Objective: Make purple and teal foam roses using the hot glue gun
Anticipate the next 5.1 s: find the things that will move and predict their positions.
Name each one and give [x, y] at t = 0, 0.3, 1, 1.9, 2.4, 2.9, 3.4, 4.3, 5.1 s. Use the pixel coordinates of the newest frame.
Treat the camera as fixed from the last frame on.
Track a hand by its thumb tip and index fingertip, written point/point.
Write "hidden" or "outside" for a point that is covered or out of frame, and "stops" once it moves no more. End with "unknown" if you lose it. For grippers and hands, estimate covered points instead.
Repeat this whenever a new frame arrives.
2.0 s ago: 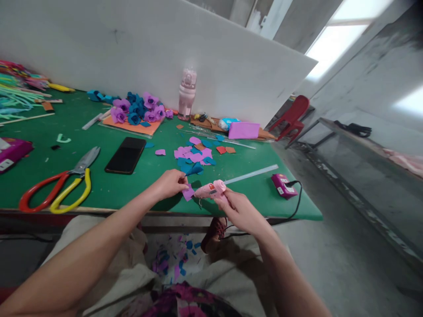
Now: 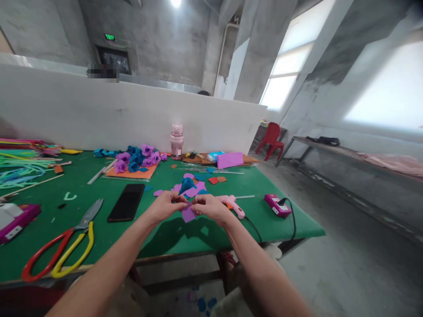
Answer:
teal foam rose on a stem: [186, 185] [178, 178] [179, 185] [185, 190] stops
purple foam petal: [188, 214] [197, 190] [190, 187] [192, 191] [192, 194] [192, 195] [191, 195] [190, 194] hidden
left hand: [190, 205]/[190, 207] [178, 190]/[179, 196] [182, 199]/[178, 202] [187, 204]/[183, 204] stops
right hand: [190, 209]/[193, 213] [200, 191]/[201, 193] [195, 189]/[194, 191] [193, 190]/[194, 194] [194, 191]/[195, 195] [192, 191]/[195, 194] [193, 188]/[191, 197] [188, 193]/[188, 195] [182, 200]/[182, 195]

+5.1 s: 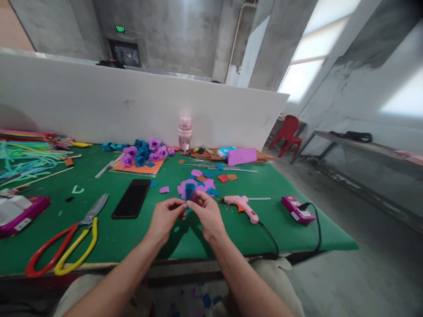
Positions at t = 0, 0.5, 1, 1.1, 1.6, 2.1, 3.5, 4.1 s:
teal foam rose on a stem: [190, 190] [192, 188] [186, 192] [186, 192] [186, 192] [188, 191] [185, 193] [184, 198]
left hand: [191, 204]/[189, 206] [184, 197]/[185, 197] [184, 199]/[182, 200] [185, 199]/[182, 200] [180, 197]/[181, 199] [180, 197]/[183, 197] [185, 203]/[187, 199] [188, 209]/[186, 204]
right hand: [187, 201]/[188, 194] [189, 200]/[190, 191] [186, 204]/[187, 196] [186, 204]/[187, 197] [185, 204]/[187, 197] [187, 203]/[190, 198] [185, 208]/[189, 203] [185, 213]/[190, 205]

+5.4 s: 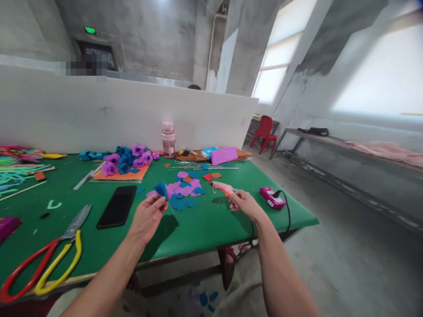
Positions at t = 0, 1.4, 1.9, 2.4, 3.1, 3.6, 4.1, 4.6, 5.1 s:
pink hot glue gun: [226, 189] [191, 192] [191, 193] [192, 193] [195, 191] [190, 196] [185, 200] stops
right hand: [228, 192]/[232, 198] [190, 201]/[188, 209] [190, 202]/[188, 211] [191, 202]/[189, 210] [194, 198]/[193, 209] [190, 204]/[189, 215] [185, 208]/[184, 215] stops

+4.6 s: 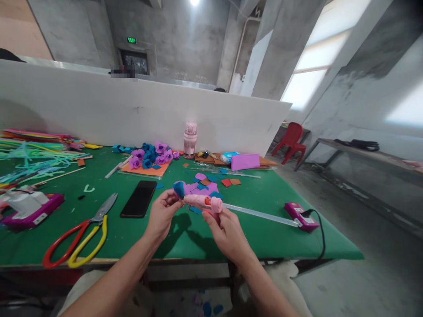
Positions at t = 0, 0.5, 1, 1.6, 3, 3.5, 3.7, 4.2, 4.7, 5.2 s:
pink hot glue gun: [206, 203] [205, 202] [205, 203] [207, 203] [220, 194] [244, 191] [249, 196] [253, 202] stops
teal foam rose on a stem: [179, 188] [180, 188] [179, 189] [179, 189] [176, 188] [177, 186] [176, 186] [178, 185] [188, 188] [193, 189]
left hand: [186, 201]/[182, 193] [186, 201]/[182, 193] [187, 201]/[182, 193] [186, 200]/[182, 192] [184, 199]/[179, 196] [184, 197]/[178, 192] [184, 197]/[177, 191] [187, 197]/[180, 191] [195, 200]/[189, 192] [198, 201]/[190, 193]
right hand: [205, 212]/[202, 217] [205, 213]/[204, 220] [205, 214]/[200, 215] [206, 213]/[203, 216] [221, 200]/[216, 209] [241, 198]/[242, 202] [246, 202]/[246, 205] [235, 187]/[228, 193] [204, 198]/[198, 195] [208, 197]/[200, 190]

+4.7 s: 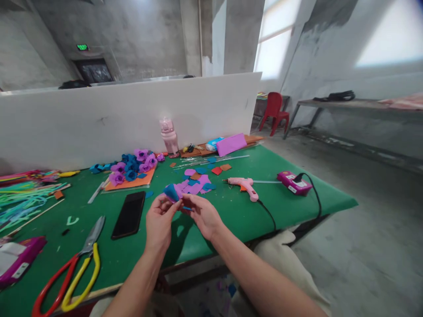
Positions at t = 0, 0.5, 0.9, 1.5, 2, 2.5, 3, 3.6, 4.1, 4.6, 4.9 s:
teal foam rose on a stem: [171, 192] [176, 192] [180, 192] [172, 190] [172, 191] [171, 191] [171, 190] [177, 190] [174, 192] stops
purple foam petal: [173, 199] [179, 199] [185, 194] [168, 189] [167, 191] [167, 191] [167, 192] [172, 190] [169, 193] stops
right hand: [190, 197]/[183, 196] [193, 195]/[183, 191] [193, 194]/[184, 188] [189, 200]/[181, 196] [187, 203]/[179, 197] [187, 206]/[176, 196] [192, 200]/[183, 194] [186, 206]/[186, 209] [182, 209]/[182, 212] [180, 211]/[182, 214] [180, 211]/[182, 214]

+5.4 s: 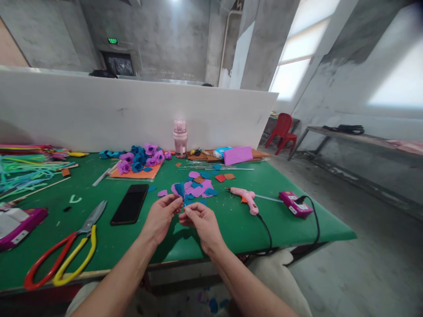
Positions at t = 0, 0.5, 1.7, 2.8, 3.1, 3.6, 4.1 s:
teal foam rose on a stem: [180, 189] [180, 190] [189, 195] [185, 198] [185, 199] [179, 205] [179, 206]
purple foam petal: [174, 189] [175, 189] [187, 187] [179, 191] [178, 192] [175, 201] hidden
left hand: [183, 199]/[182, 200] [185, 201]/[183, 202] [194, 207]/[192, 210] [181, 201]/[178, 208] [173, 194]/[174, 202] [175, 197]/[175, 204] [176, 198]/[178, 202]

